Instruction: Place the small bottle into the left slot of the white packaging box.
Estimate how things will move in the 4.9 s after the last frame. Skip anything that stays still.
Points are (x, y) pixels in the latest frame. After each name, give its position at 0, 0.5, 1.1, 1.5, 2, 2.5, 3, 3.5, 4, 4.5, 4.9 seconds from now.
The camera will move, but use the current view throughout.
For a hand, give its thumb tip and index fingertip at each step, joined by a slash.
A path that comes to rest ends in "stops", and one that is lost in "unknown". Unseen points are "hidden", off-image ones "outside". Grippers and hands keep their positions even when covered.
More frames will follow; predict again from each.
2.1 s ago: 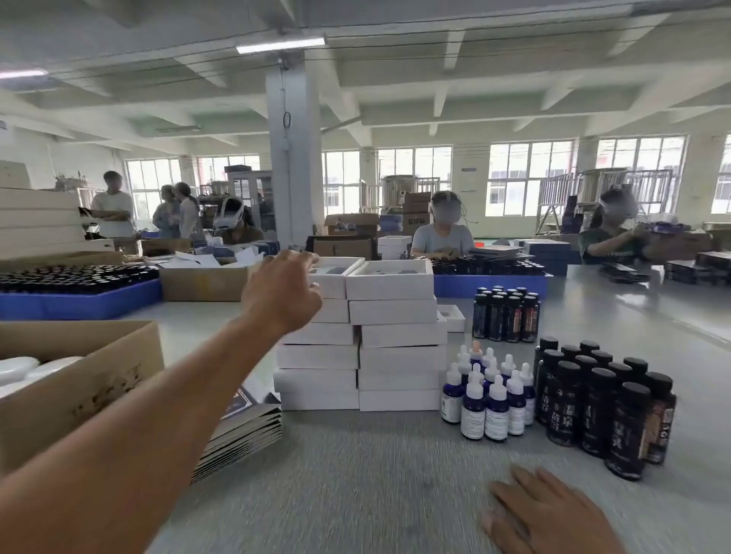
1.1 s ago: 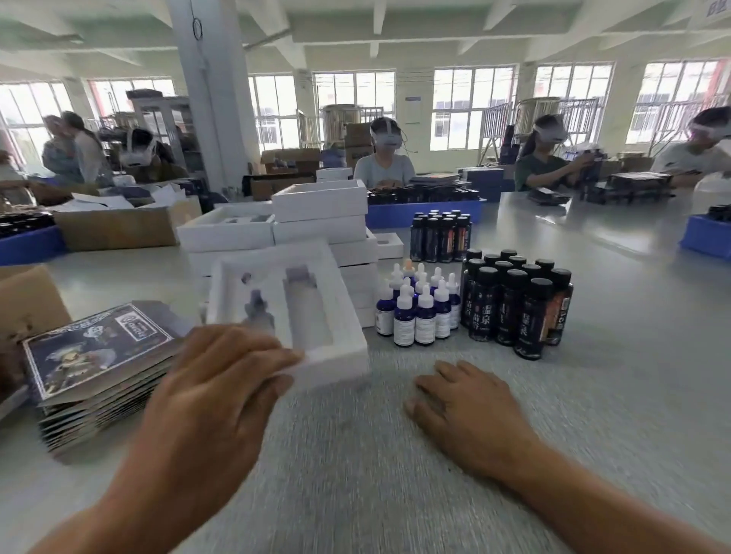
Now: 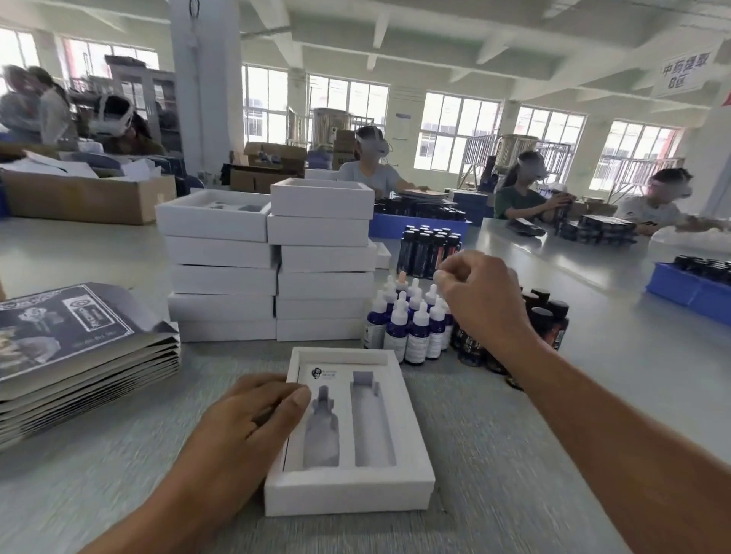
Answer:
small blue dropper bottle: (402, 290) (402, 281) (402, 271) (469, 373) (385, 431) (392, 456) (388, 449) (385, 434) (339, 455) (331, 465) (335, 464)
left hand: (302, 394)/(316, 400) (302, 397)/(316, 391) (298, 395)/(312, 387) (306, 409)/(318, 410) (318, 422)/(327, 417) (317, 422)/(325, 423) (314, 423)/(320, 426) (314, 420)/(323, 421) (307, 407)/(321, 395) (308, 411)/(320, 400) (309, 411)/(322, 404)
right hand: (439, 273)/(434, 274) (400, 276)/(394, 271) (411, 253)/(402, 254) (466, 337)/(469, 325) (378, 389)/(364, 370) (396, 487)/(366, 424) (394, 472)/(370, 400) (384, 451)/(362, 414) (333, 496)/(320, 427) (334, 506)/(323, 433) (357, 460)/(345, 428)

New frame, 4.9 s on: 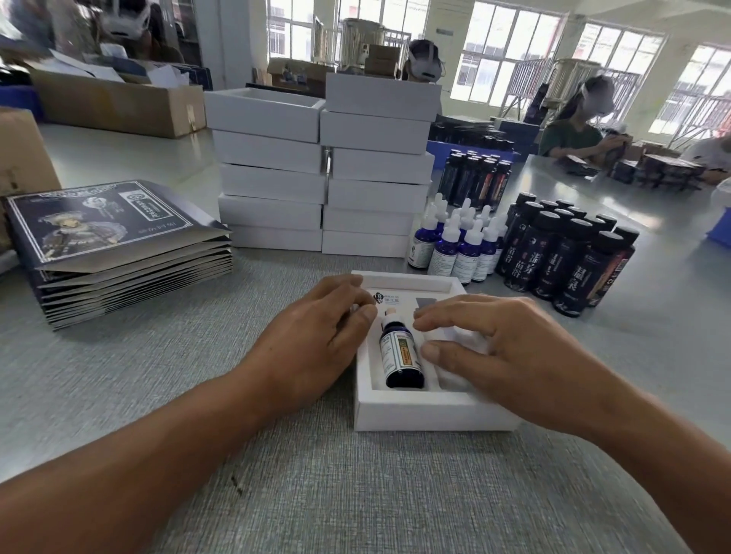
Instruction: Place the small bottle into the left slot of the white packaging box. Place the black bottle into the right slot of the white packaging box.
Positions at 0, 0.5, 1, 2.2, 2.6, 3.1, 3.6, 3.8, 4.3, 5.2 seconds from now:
small blue dropper bottle: (399, 352) (397, 353) (396, 356) (448, 364) stops
tall black bottle: (587, 274) (587, 274) (587, 274) (589, 272) (583, 264) (464, 334) (463, 341) (464, 342) (461, 346) (507, 357)
left hand: (370, 306)/(378, 304) (372, 307)/(379, 303) (373, 309)/(381, 306) (415, 344)/(421, 312) (407, 331)/(418, 319) (403, 335)/(412, 323) (401, 332)/(411, 323) (403, 333)/(411, 322) (403, 333)/(409, 325) (439, 350)/(437, 332)
right hand: (423, 348)/(407, 323) (403, 377)/(394, 331) (391, 368)/(394, 363) (558, 279)/(591, 290) (557, 274)/(558, 272) (445, 318)/(467, 315) (459, 329)/(456, 302) (458, 335)/(443, 291) (456, 336)/(437, 300) (528, 324)/(510, 302)

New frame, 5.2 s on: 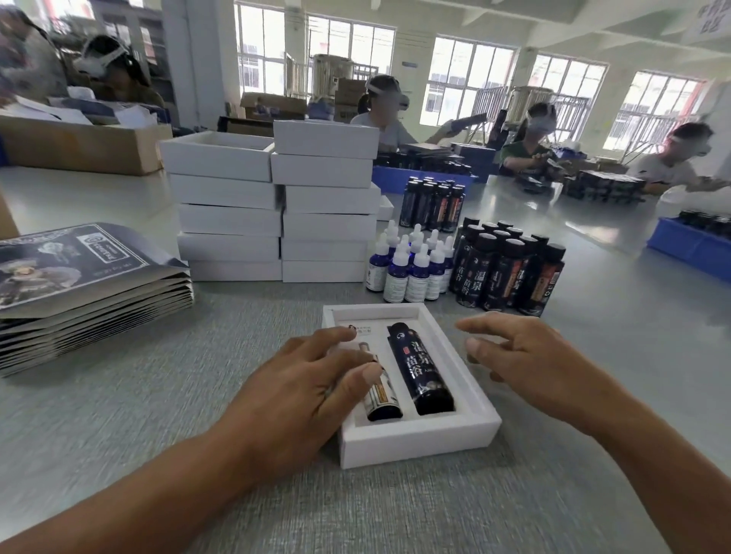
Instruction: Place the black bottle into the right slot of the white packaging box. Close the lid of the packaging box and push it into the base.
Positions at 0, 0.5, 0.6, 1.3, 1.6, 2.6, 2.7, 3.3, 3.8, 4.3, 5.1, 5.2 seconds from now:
white packaging tray: (405, 383) (405, 383) (405, 383) (404, 381) (426, 390) (460, 392) (462, 390) (496, 416) (471, 488) (479, 500) (469, 471) (462, 471)
navy illustrated box sleeve: (69, 265) (69, 265) (69, 265) (66, 262) (215, 342) (252, 373) (258, 372) (248, 357) (255, 366) (271, 380) (288, 372) (289, 373)
left hand: (368, 370)/(379, 352) (378, 362)/(377, 337) (355, 337)/(348, 311) (124, 291)/(103, 289) (286, 384)/(258, 354) (181, 306)/(183, 280) (184, 301)/(187, 284) (169, 307)/(167, 306) (176, 309)/(175, 302) (199, 312)/(194, 301) (226, 318)/(220, 315) (224, 314)/(221, 315)
right hand: (462, 339)/(447, 320) (450, 360)/(443, 341) (447, 364)/(445, 342) (453, 363)/(449, 344) (468, 369)/(458, 366) (475, 354)/(502, 382) (474, 355)/(501, 384) (493, 361)/(504, 381) (455, 387)/(463, 408) (453, 390)/(445, 407) (493, 390)/(480, 392) (486, 387)/(487, 401)

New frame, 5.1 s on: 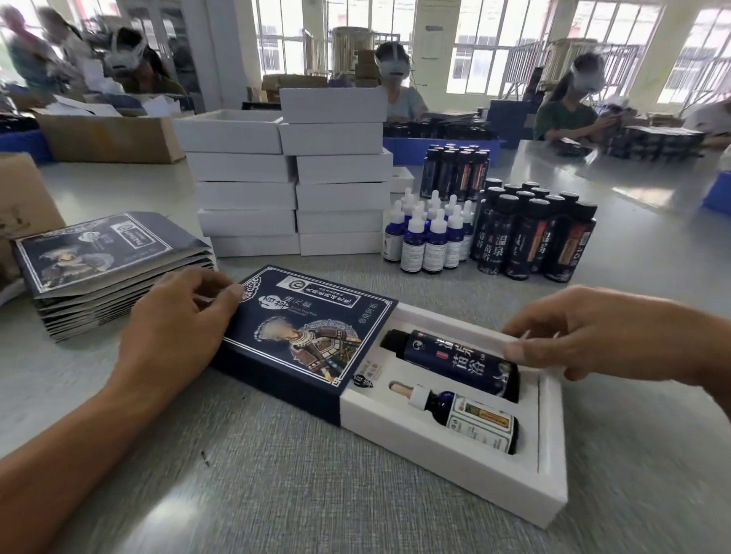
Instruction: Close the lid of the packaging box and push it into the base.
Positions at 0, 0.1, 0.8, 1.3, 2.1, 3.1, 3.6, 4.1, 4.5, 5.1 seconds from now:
white packaging tray: (450, 400) (450, 402) (361, 411) (364, 407) (373, 418) (366, 412) (357, 403) (346, 393) (356, 372) (355, 348)
navy illustrated box sleeve: (303, 335) (304, 335) (320, 283) (320, 281) (346, 286) (339, 290) (337, 295) (334, 303) (345, 303) (347, 300)
left hand: (243, 285)/(238, 283) (241, 281)/(239, 283) (288, 285)/(273, 263) (284, 319)/(291, 294) (298, 316)/(294, 290) (311, 346)/(303, 300) unknown
right hand: (505, 347)/(494, 352) (500, 346)/(501, 360) (418, 375)/(446, 403) (381, 311)/(361, 291) (420, 289)/(399, 327) (426, 451)/(388, 292) unknown

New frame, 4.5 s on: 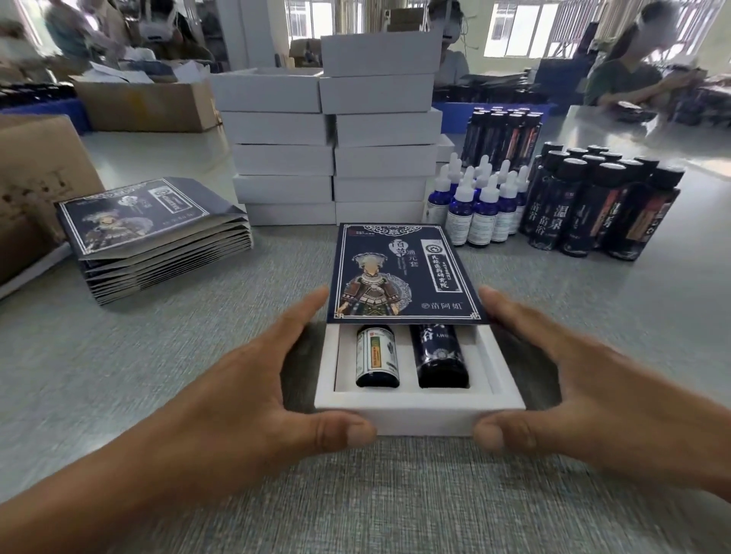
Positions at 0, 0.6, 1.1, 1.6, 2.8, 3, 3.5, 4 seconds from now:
white packaging tray: (413, 348) (407, 322) (409, 307) (406, 309) (409, 307) (409, 308) (405, 310) (406, 318)
navy illustrated box sleeve: (402, 272) (398, 268) (401, 264) (401, 273) (405, 274) (406, 277) (402, 282) (405, 288)
left hand: (379, 460)/(338, 272) (370, 419)/(349, 279) (369, 388)/(359, 291) (362, 362)/(364, 271) (349, 250)/(342, 230) (358, 220)/(350, 216) (345, 219)/(350, 227) (344, 220)/(345, 227)
right hand: (483, 472)/(468, 265) (477, 410)/(465, 289) (473, 385)/(466, 278) (474, 358)/(460, 279) (476, 348)/(469, 296) (478, 348)/(472, 289) (478, 355)/(469, 302) (484, 357)/(472, 301)

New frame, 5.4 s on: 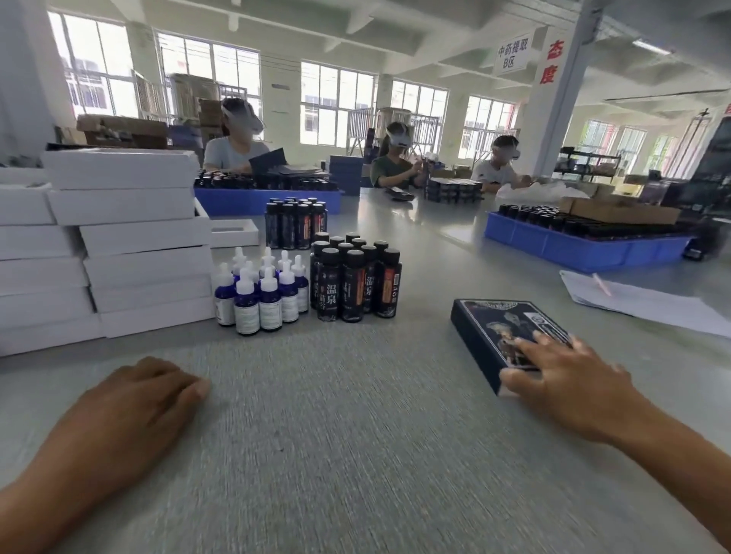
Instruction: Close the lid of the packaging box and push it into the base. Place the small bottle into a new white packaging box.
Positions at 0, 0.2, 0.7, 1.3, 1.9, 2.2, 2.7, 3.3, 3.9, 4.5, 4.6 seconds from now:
white packaging tray: (516, 350) (485, 319) (429, 291) stops
navy illustrated box sleeve: (512, 337) (480, 308) (427, 280) stops
white packaging tray: (122, 168) (122, 168) (122, 168) (122, 168) (122, 168) (122, 168) (133, 161) (158, 310) (172, 410) (189, 413) (197, 413)
left hand: (200, 384)/(203, 390) (212, 397)/(212, 399) (220, 393)/(213, 396) (219, 385)/(210, 382) (213, 384)/(204, 379) (160, 303)/(152, 271) (115, 185)/(107, 149) (151, 417)/(142, 355) (134, 389)/(145, 353) (124, 401)/(152, 384) (136, 406)/(149, 383)
right hand: (501, 367)/(510, 333) (461, 328)/(465, 299) (405, 298)/(406, 274) (373, 330)/(358, 330) (283, 382)/(288, 375) (272, 375)/(277, 359) (275, 395)/(284, 381) (287, 372)/(292, 368) stops

